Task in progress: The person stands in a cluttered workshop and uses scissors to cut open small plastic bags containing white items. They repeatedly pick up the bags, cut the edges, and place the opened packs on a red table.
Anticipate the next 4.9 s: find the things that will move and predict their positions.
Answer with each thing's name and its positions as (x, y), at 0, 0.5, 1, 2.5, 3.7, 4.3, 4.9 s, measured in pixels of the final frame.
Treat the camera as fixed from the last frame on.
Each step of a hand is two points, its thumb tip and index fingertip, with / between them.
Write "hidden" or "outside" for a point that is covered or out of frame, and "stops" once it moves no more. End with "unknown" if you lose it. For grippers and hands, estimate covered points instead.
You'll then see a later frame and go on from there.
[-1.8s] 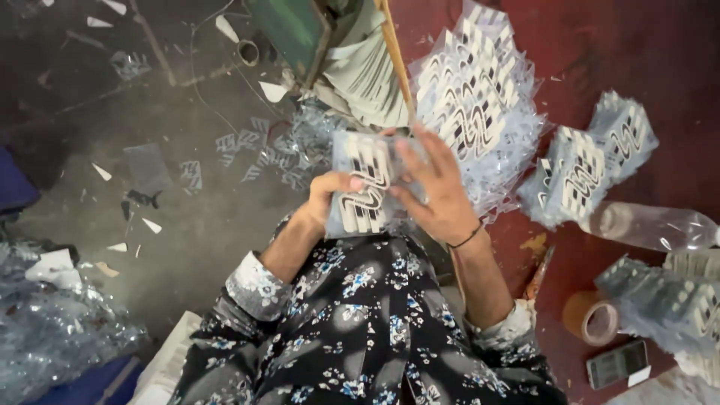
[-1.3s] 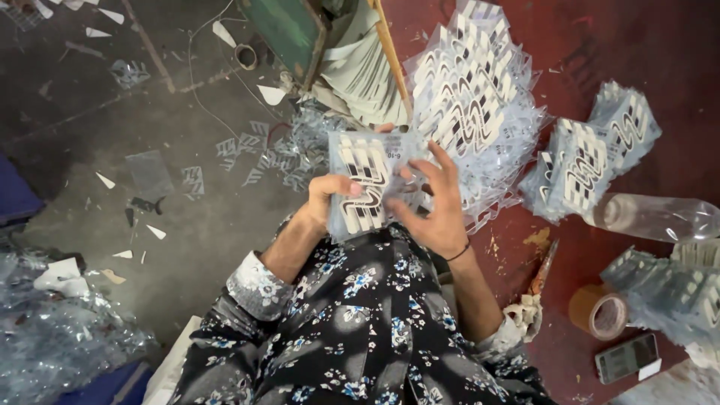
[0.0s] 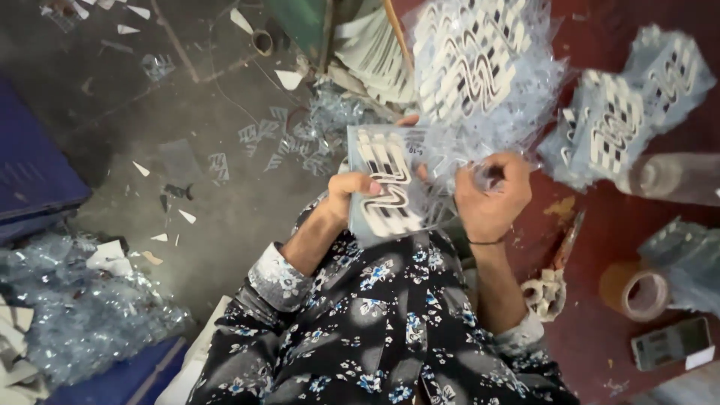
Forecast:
thick stack of printed plastic packets: (391, 183) (429, 220) (445, 236) (513, 261) (485, 259) (491, 277) (494, 285)
large scissors with cloth-wrapped handles: (556, 268) (556, 268) (568, 247) (538, 299) (504, 285) (513, 294) (493, 289)
left hand: (368, 190)/(414, 121) (415, 224)/(452, 163) (429, 241)/(456, 182) (507, 327)/(546, 248) (519, 270)/(512, 236) (528, 294)/(525, 263) (531, 305)/(523, 285)
right hand: (469, 167)/(485, 161) (485, 198)/(500, 188) (531, 281)/(564, 276) (547, 358)/(491, 255) (476, 320)/(476, 253) (502, 319)/(493, 261) (493, 285)/(481, 256)

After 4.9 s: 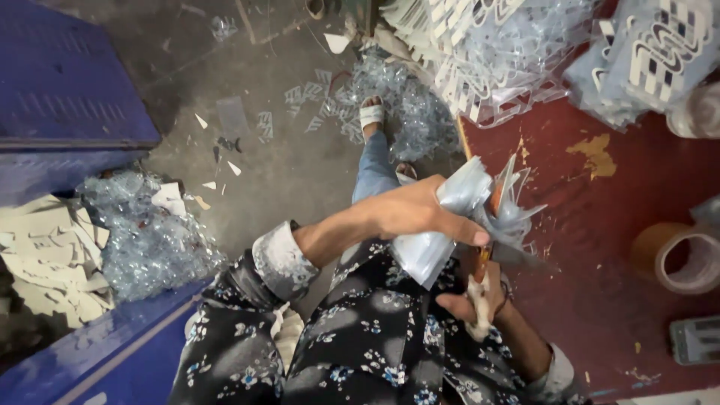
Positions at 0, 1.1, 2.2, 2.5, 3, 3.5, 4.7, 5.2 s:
thick stack of printed plastic packets: (448, 219) (412, 183) (392, 113) (390, 110) (351, 93) (369, 114) (419, 165) (428, 181)
large scissors with cloth-wrapped handles: (484, 254) (565, 226) (435, 208) (433, 197) (433, 231) (427, 241) (441, 233) (449, 250)
left hand: (481, 241)/(486, 227) (422, 205)/(427, 186) (417, 131)/(416, 105) (414, 138)/(405, 110) (386, 133)/(387, 79) (389, 163)/(400, 107) (435, 206)/(427, 167) (446, 225)/(460, 154)
right hand: (485, 250)/(481, 221) (527, 250)/(504, 238) (432, 285)/(414, 221) (431, 278)/(408, 187) (420, 309)/(415, 177) (433, 318)/(404, 189) (400, 266)/(405, 216) (410, 275)/(412, 242)

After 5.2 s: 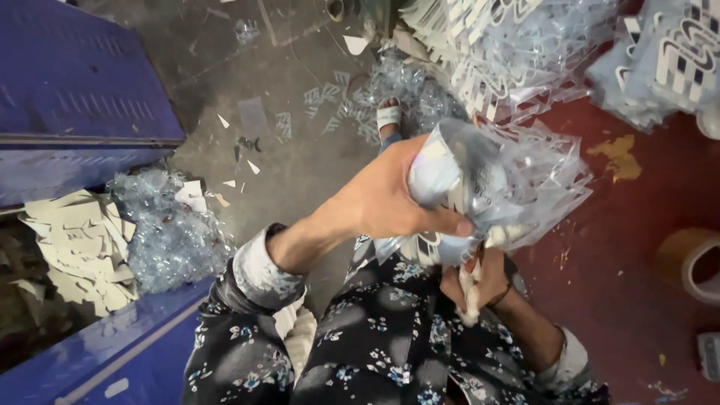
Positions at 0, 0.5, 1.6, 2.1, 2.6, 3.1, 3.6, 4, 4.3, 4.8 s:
thick stack of printed plastic packets: (448, 186) (446, 187) (339, 53) (351, 73) (337, 106) (360, 110) (402, 120) (397, 119) (391, 121) (416, 121)
large scissors with cloth-wrapped handles: (471, 259) (475, 262) (439, 248) (418, 195) (418, 230) (430, 227) (439, 215) (441, 208) (443, 214) (449, 218)
left hand: (466, 229)/(480, 159) (457, 233)/(469, 163) (383, 60)/(368, 24) (381, 80)/(369, 53) (368, 131)/(364, 69) (391, 122)/(382, 100) (415, 121)/(404, 81) (411, 130)/(376, 89) (404, 129)/(369, 96) (421, 143)/(387, 96)
right hand: (431, 284)/(433, 250) (444, 276)/(449, 258) (470, 328)/(419, 246) (426, 254)/(400, 183) (387, 305)/(391, 186) (449, 296)/(427, 288) (411, 258)/(411, 225) (413, 256)/(421, 190) (424, 247)/(434, 210) (419, 254)/(434, 211)

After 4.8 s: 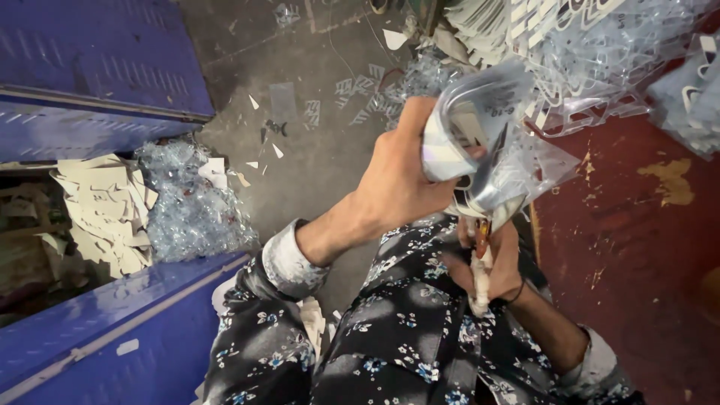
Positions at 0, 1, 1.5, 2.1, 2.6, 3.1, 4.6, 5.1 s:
thick stack of printed plastic packets: (472, 135) (481, 136) (470, 98) (499, 121) (502, 116) (527, 129) (449, 49) (481, 59)
large scissors with cloth-wrapped handles: (483, 233) (517, 244) (544, 266) (532, 257) (590, 252) (541, 262) (556, 193) (558, 132)
left hand: (473, 159)/(445, 107) (489, 151)/(473, 80) (474, 109)/(471, 90) (496, 138)/(490, 117) (498, 132)/(497, 106) (519, 151)/(511, 127) (453, 49)/(457, 42) (484, 75)/(481, 68)
right hand: (447, 265)/(468, 223) (459, 248)/(497, 209) (456, 317)/(463, 227) (432, 287)/(446, 262) (439, 302)/(452, 235) (447, 272)/(459, 265) (453, 293)/(449, 214) (429, 257)/(453, 226)

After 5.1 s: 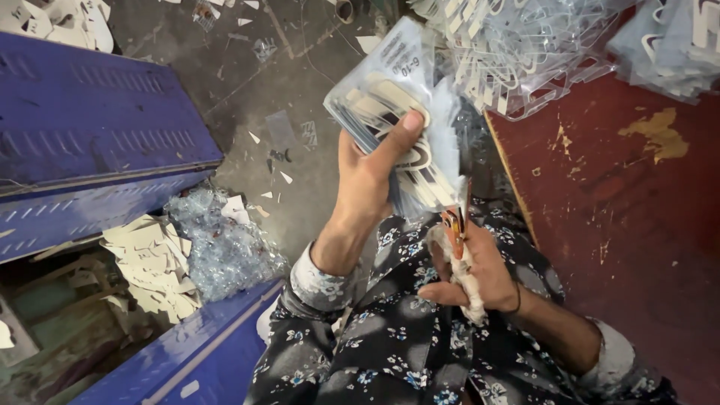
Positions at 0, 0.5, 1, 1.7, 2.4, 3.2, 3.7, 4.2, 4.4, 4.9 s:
thick stack of printed plastic packets: (396, 121) (352, 62) (519, 54) outside stops
large scissors with cloth-wrapped handles: (456, 227) (594, 172) (672, 203) (653, 216) stops
clear packet with white logo pieces: hidden hidden hidden (533, 2) (452, 25) (435, 97) (465, 140) (433, 135) (428, 123) (405, 128)
clear packet with white logo pieces: hidden hidden hidden hidden hidden hidden hidden (552, 139) (552, 138) (410, 116)
left hand: (414, 119)/(414, 106) (352, 71)/(347, 54) (493, 58)/(491, 57) (555, 0)/outside (434, 44)/(415, 25) (419, 87)/(455, 78) (454, 112)/(482, 129) (407, 108)/(464, 91) (395, 81)/(464, 93) (384, 81)/(445, 65)
right hand: (423, 294)/(440, 254) (558, 235)/(533, 228) (576, 246)/(614, 256) (599, 276)/(638, 282) (473, 21)/outside (426, 150)/(433, 127) (491, 158)/(488, 145) (562, 181)/(567, 170) (517, 188)/(517, 174) (420, 171)/(403, 146)

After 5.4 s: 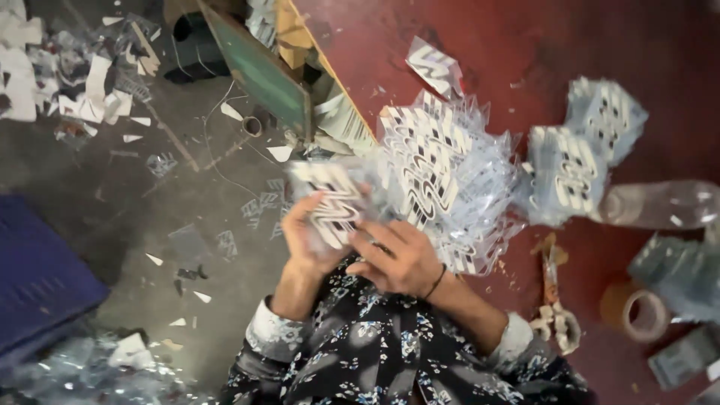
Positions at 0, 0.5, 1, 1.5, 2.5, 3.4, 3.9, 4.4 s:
clear packet with white logo pieces: (332, 208) (311, 218) (348, 222) (368, 225) (323, 218) (338, 212) (362, 227) (294, 227)
clear packet with white logo pieces: (332, 202) (305, 211) (348, 220) hidden hidden hidden hidden hidden
small clear packet with white logo piece: (434, 66) (424, 67) (337, 186) (360, 222) (320, 212) (329, 205) hidden hidden
left hand: (315, 195)/(356, 183) (261, 200)/(302, 160) (301, 183)/(367, 174) (326, 180)/(387, 167) (322, 223)/(337, 170) (321, 205)/(345, 162) (358, 230)/(388, 202) (290, 228)/(302, 172)
right hand: (360, 259)/(356, 232) (440, 87)/(465, 65) (408, 207)/(402, 201) (413, 233)/(415, 236) (392, 212)/(421, 165) (458, 206)/(465, 195) (352, 279)/(363, 196) (447, 190)/(452, 171)

